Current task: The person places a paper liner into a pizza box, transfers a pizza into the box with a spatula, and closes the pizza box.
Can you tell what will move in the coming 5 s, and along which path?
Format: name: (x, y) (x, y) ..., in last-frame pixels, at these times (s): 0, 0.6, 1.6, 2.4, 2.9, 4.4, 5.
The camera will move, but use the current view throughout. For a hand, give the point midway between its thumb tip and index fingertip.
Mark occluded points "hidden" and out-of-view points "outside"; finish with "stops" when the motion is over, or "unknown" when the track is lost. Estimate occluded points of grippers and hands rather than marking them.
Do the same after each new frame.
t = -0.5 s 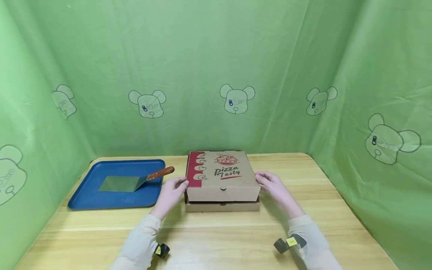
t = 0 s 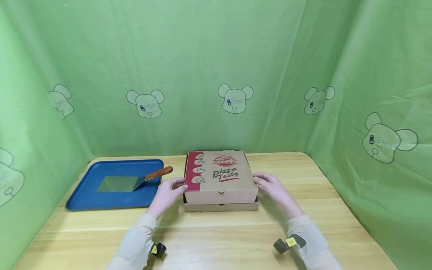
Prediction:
left hand: (198, 181) (193, 185) (198, 199) (198, 196) (198, 196) (197, 184) (197, 185)
right hand: (264, 175) (270, 180) (267, 196) (268, 195) (268, 195) (263, 182) (263, 182)

